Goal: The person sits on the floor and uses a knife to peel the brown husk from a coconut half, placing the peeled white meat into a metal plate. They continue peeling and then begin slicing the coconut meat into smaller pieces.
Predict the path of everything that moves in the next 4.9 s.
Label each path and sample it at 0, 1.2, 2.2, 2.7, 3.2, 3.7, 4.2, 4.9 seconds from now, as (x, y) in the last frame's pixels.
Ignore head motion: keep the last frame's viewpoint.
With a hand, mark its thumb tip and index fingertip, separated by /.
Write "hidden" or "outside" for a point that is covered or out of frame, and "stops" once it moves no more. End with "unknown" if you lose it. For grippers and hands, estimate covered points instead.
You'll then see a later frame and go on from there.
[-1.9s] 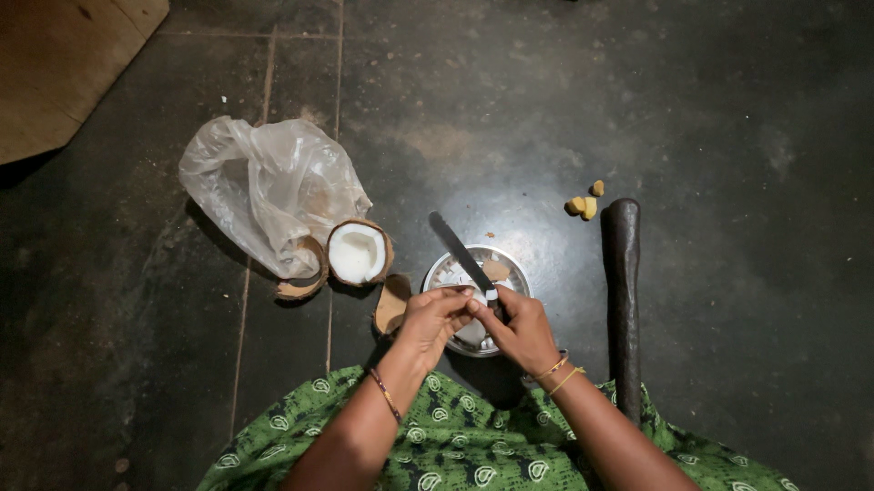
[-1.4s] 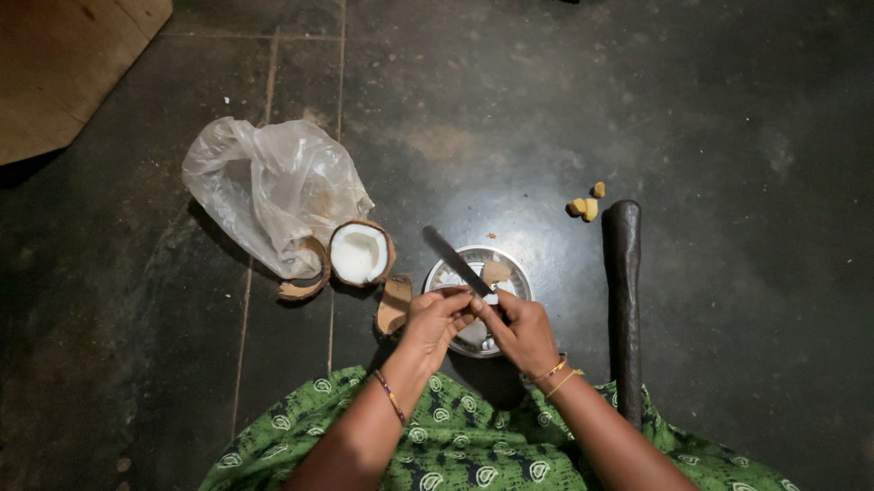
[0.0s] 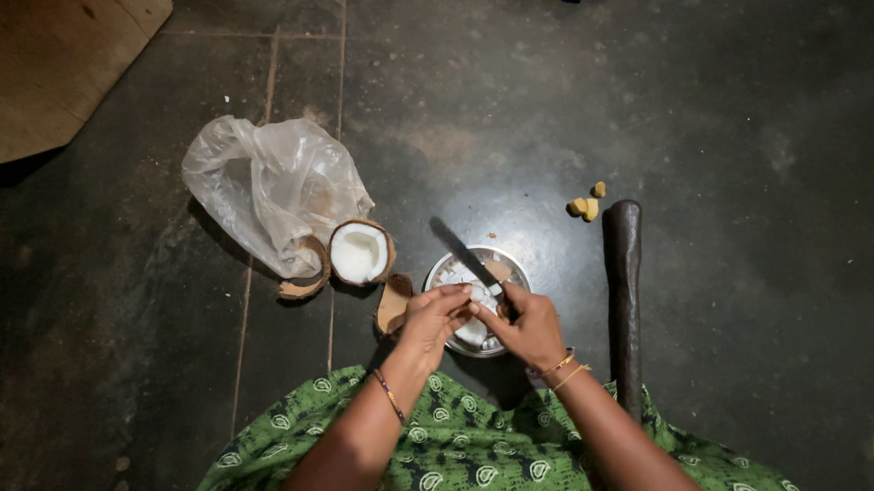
dark-bladed knife: (471, 261) (463, 265) (472, 256) (461, 268) (458, 278) (460, 266) (474, 249) (469, 254)
right hand: (476, 308)/(500, 313) (474, 310)/(494, 319) (473, 310)/(481, 302) (473, 310)/(500, 321) (470, 309)/(503, 326) (473, 308)/(496, 312) (487, 298)/(497, 299) (475, 309)/(482, 293)

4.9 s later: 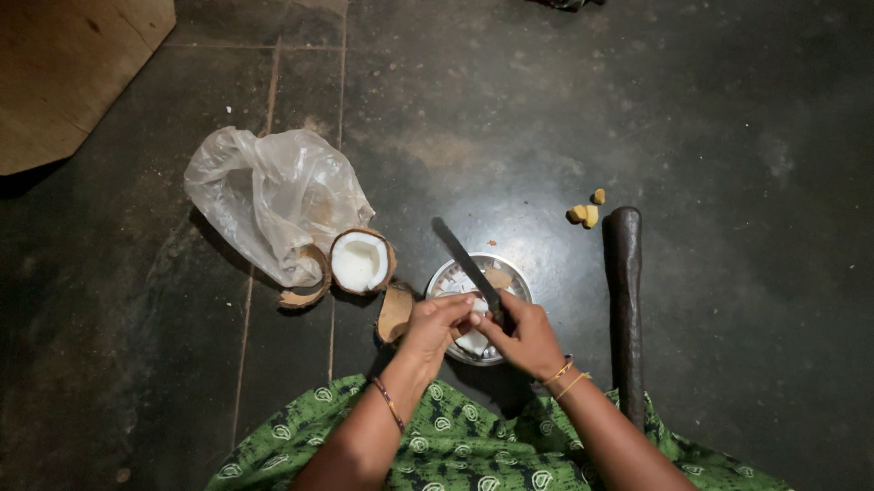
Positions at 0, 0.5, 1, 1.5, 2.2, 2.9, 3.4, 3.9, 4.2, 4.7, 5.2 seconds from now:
dark-bladed knife: (468, 266) (465, 274) (458, 284) (468, 270) (455, 286) (465, 268) (463, 273) (456, 285) (454, 285) (458, 287) (467, 268)
right hand: (475, 320)/(482, 305) (475, 319)/(482, 322) (475, 316)/(492, 332) (476, 317)/(484, 317) (473, 317)/(494, 335) (471, 319)/(490, 320) (474, 317)/(489, 323) (473, 317)/(494, 334) (473, 318)/(496, 336) (470, 319)/(487, 335) (473, 320)/(495, 319)

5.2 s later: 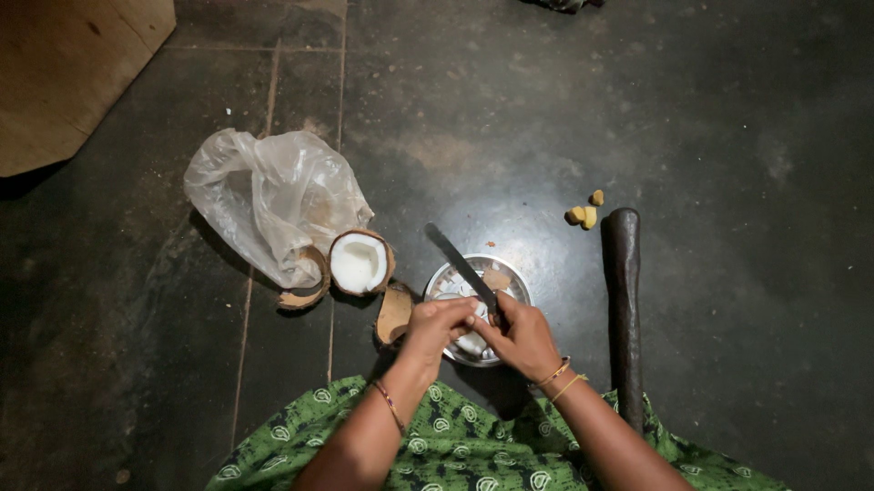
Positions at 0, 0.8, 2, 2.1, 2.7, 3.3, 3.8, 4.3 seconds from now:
dark-bladed knife: (466, 269) (459, 278) (473, 267) (488, 258) (483, 267) (477, 272) (467, 286) (478, 273)
small white coconut piece: (478, 308) (479, 310) (460, 301) hidden hidden hidden hidden hidden
brown-skinned coconut chunk: (496, 280) (496, 280) (496, 280) (496, 280) (496, 280) (496, 280) (490, 297) (483, 310)
left hand: (470, 306)/(477, 303) (482, 313)/(478, 307) (467, 311)/(463, 296) (465, 315)/(461, 296) (441, 296)/(444, 286) (446, 301)/(450, 293) (465, 320)/(472, 313) (466, 320)/(472, 314)
right hand: (472, 321)/(493, 319) (475, 321)/(496, 319) (488, 315)/(508, 314) (500, 310)/(514, 304) (500, 313)/(509, 283) (495, 316)/(502, 289) (490, 325)/(493, 297) (492, 320)/(503, 292)

